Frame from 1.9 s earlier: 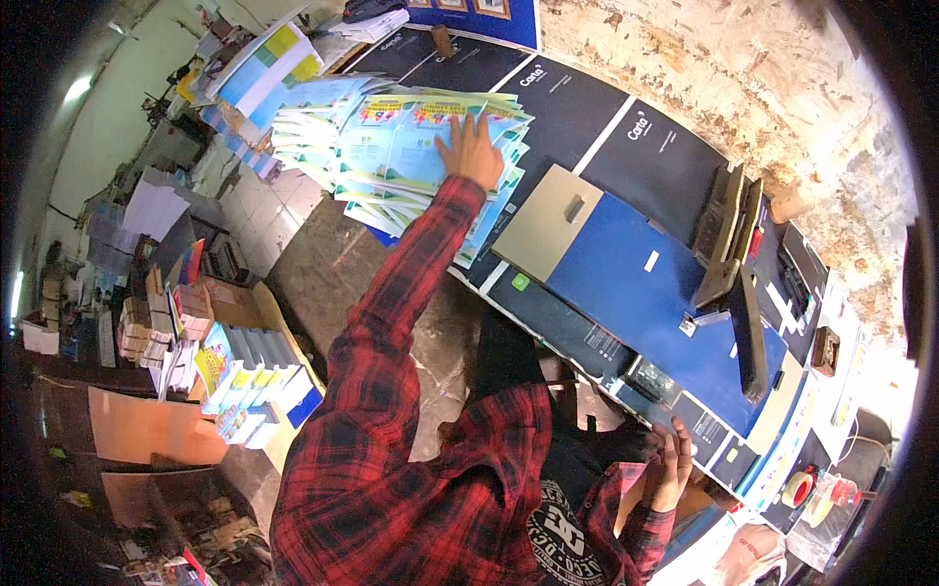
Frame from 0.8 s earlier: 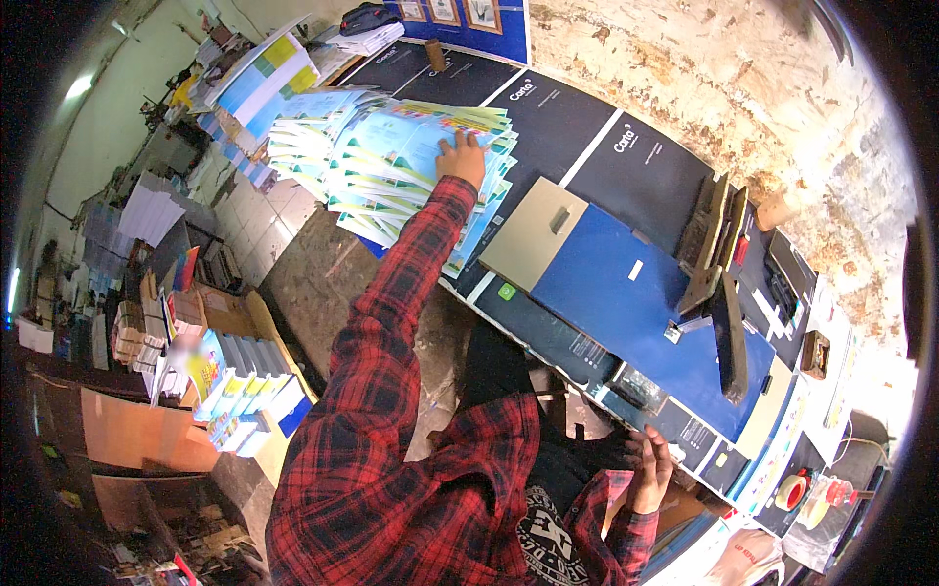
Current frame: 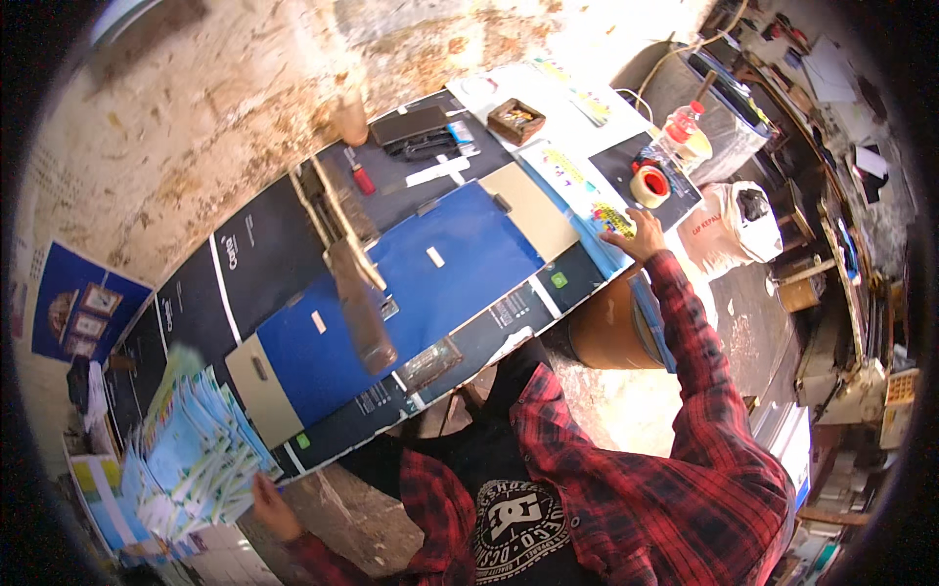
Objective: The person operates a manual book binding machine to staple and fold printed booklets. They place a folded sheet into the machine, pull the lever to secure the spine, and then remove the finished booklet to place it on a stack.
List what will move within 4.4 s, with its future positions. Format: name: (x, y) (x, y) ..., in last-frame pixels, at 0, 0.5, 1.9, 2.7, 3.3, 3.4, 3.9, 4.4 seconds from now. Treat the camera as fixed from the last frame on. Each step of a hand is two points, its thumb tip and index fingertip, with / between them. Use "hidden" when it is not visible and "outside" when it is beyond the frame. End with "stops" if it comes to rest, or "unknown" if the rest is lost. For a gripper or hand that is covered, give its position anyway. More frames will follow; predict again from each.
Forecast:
light blue printed booklet: (581, 188) (576, 203) (424, 291) (441, 279) (429, 284) (431, 283) (417, 289) (400, 299)
left hand: (263, 479)/(259, 473) (366, 490)/(356, 474) (353, 337)/(349, 319) (338, 328)/(347, 323) (356, 325)/(348, 316) (357, 320)/(349, 312) (377, 325)/(360, 317) (409, 334)/(376, 315)
right hand: (602, 238)/(629, 211) (569, 207)/(598, 193) (425, 281)/(434, 242) (423, 274)/(446, 225) (420, 276)/(439, 223) (428, 272)/(444, 220) (403, 288)/(403, 247) (425, 271)/(424, 233)

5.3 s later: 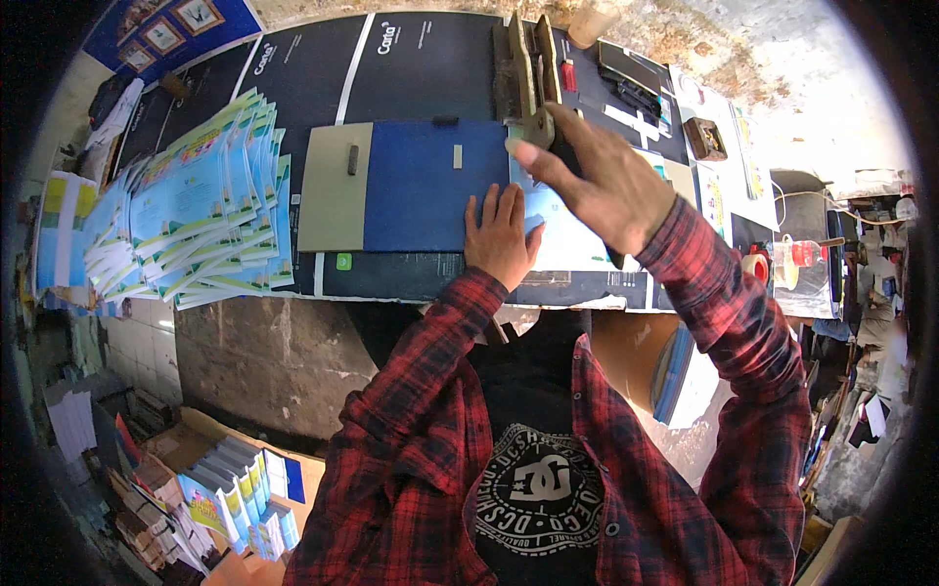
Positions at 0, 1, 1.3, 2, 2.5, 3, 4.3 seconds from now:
light blue printed booklet: (590, 212) (583, 207) (562, 199) (545, 197) (547, 199) (546, 203) (505, 198)
metal stapler lever: (582, 179) (610, 175) (610, 175) (581, 180) (602, 187) stops
left hand: (540, 228)/(518, 192) (532, 226)/(531, 188) (501, 223)/(498, 186) (490, 224)/(486, 189) (490, 219)/(486, 186) (458, 175)/(460, 178) (501, 224)/(481, 180)
right hand: (520, 159)/(555, 112) (643, 208)/(673, 191) (624, 206)/(654, 179) (537, 188)/(548, 115) (579, 161)/(571, 112) (585, 232)/(615, 197) (605, 165)/(626, 137)

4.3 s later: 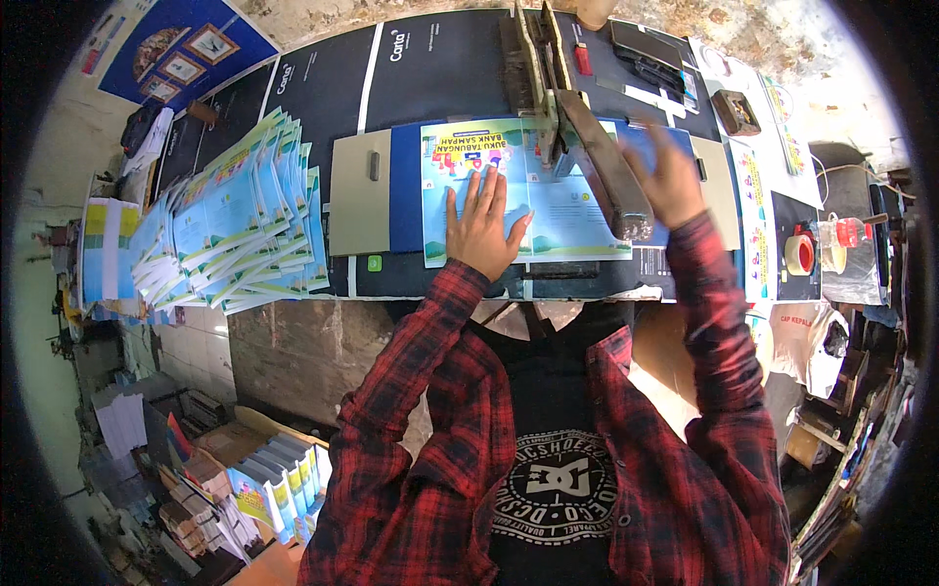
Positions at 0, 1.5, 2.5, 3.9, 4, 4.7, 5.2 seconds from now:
light blue printed booklet: (525, 192) (502, 187) (484, 192) (226, 211) (231, 202) (236, 196) (236, 196)
light blue printed booklet: (754, 220) (754, 220) (754, 220) (754, 220) (754, 220) (752, 210) (749, 262)
metal stapler lever: (605, 166) (605, 166) (575, 162) (596, 168) stops
left hand: (524, 218)/(499, 176) (500, 217)/(475, 179) (481, 220)/(458, 180) (152, 230)/(150, 225) (160, 225)/(158, 219) (207, 371)/(204, 336) (671, 256)/(655, 197)
right hand: (616, 147)/(636, 114) (639, 172)/(624, 163) (513, 259)/(545, 172) (732, 246)/(750, 237) (741, 240)/(761, 234) (747, 215)/(759, 231) (755, 244)/(751, 256)

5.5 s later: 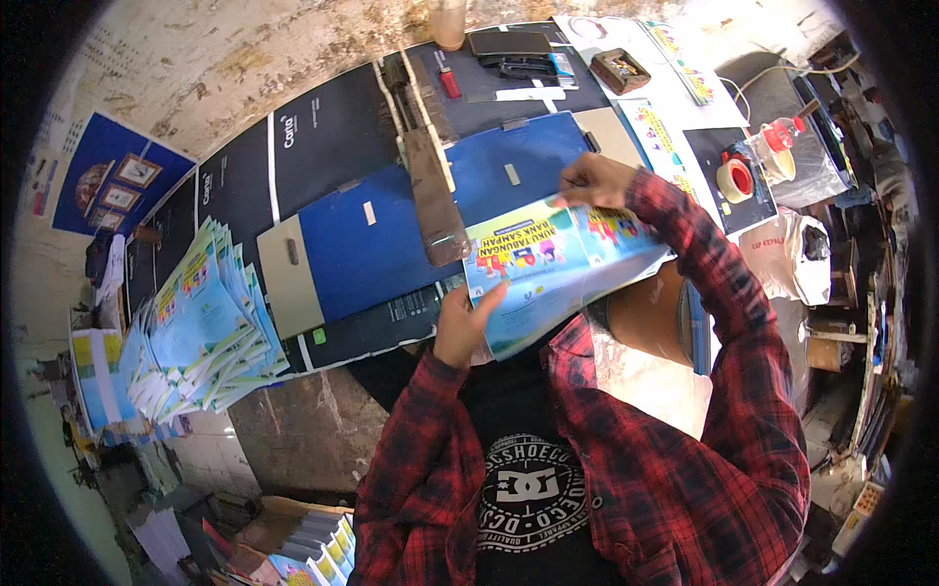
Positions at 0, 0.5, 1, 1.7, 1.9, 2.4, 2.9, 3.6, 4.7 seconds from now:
light blue printed booklet: (565, 264) (486, 212) (512, 202) (504, 204) (508, 202) (497, 204) (512, 199) (501, 199) (497, 198)
metal stapler lever: (434, 198) (434, 198) (434, 198) (434, 198) (434, 198) (434, 198) (434, 198) (434, 198) (456, 184)
left hand: (501, 285)/(504, 272) (402, 227)/(412, 218) (414, 208)/(421, 212) (401, 215)/(407, 215) (407, 216)/(408, 217) (404, 231)/(395, 219) (414, 213)/(415, 214) (465, 247)/(434, 220) (474, 249)/(442, 218)
right hand: (558, 204)/(573, 202) (490, 206)/(503, 171) (519, 187)/(538, 152) (493, 192)/(538, 142) (487, 192)/(533, 141) (473, 199)/(514, 145) (489, 192)/(523, 142) (488, 197)/(503, 146) (420, 263)/(426, 185)

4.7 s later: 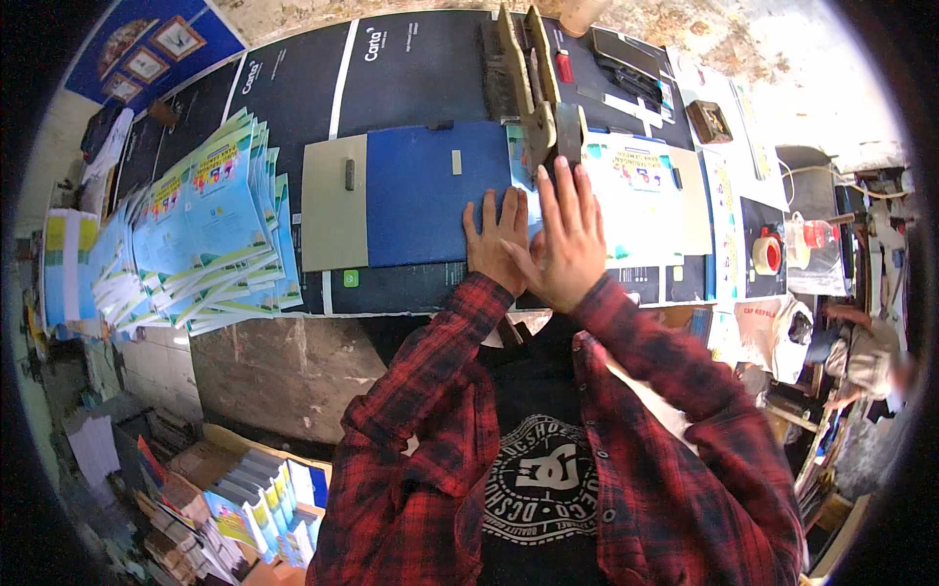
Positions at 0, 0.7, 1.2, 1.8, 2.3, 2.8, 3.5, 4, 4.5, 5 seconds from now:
light blue printed booklet: (602, 198) (605, 195) (565, 190) (544, 191) (546, 196) (542, 200) (489, 198) (499, 197) stops
metal stapler lever: (569, 168) (603, 170) (603, 170) (583, 177) (583, 177) (601, 182) (601, 182) (601, 182) (576, 163) (600, 174)
left hand: (540, 233)/(519, 192) (538, 224)/(540, 185) (500, 224)/(496, 188) (483, 227)/(477, 191) (489, 224)/(482, 190) (449, 186)/(446, 185) (393, 188)/(394, 193) (495, 225)/(472, 188) (501, 226)/(477, 189) (494, 224)/(469, 187)
right hand: (512, 235)/(551, 159) (650, 185)/(694, 166) (618, 182)/(657, 153) (546, 139)/(586, 77) (544, 207)/(568, 131) (592, 224)/(627, 186) unknown

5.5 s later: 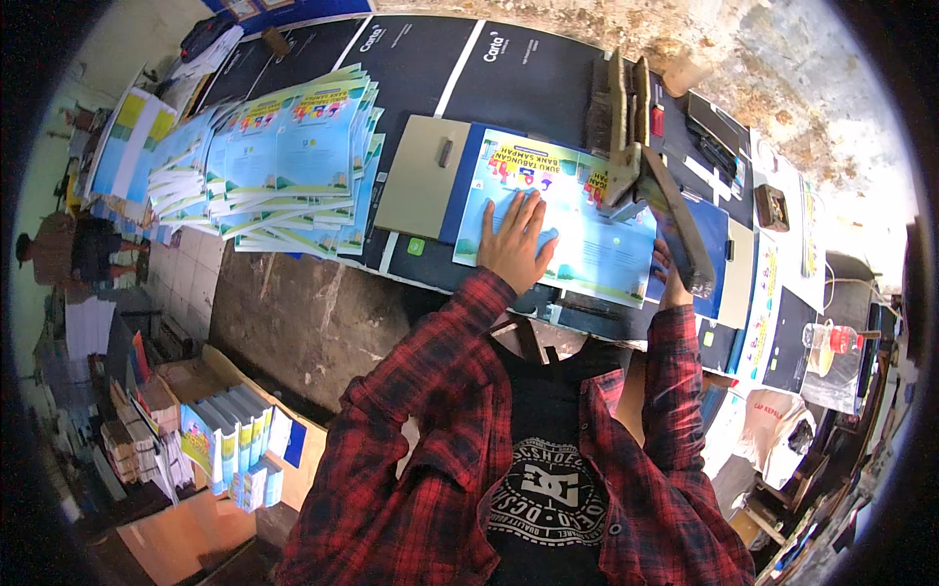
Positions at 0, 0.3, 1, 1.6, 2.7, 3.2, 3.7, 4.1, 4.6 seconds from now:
light blue printed booklet: (560, 215) (537, 210) (543, 211) (537, 208) (286, 146) (277, 133) (335, 130) stops
metal stapler lever: (676, 220) (676, 220) (654, 204) (677, 223) stops
left hand: (551, 241)/(541, 203) (529, 233)/(518, 196) (524, 236)/(513, 196) (455, 197)/(431, 173) (363, 151)/(314, 130) (330, 121)/(308, 99) (396, 211)/(392, 169) (341, 296)/(329, 262) (391, 332)/(383, 289)
right hand: (661, 246)/(665, 234) (664, 228)/(649, 223) (567, 255)/(626, 190) (664, 203)/(667, 171) (667, 341)/(694, 318) (673, 355)/(695, 339) (747, 305)/(768, 318) (746, 307)/(766, 324) (750, 302)/(758, 319)

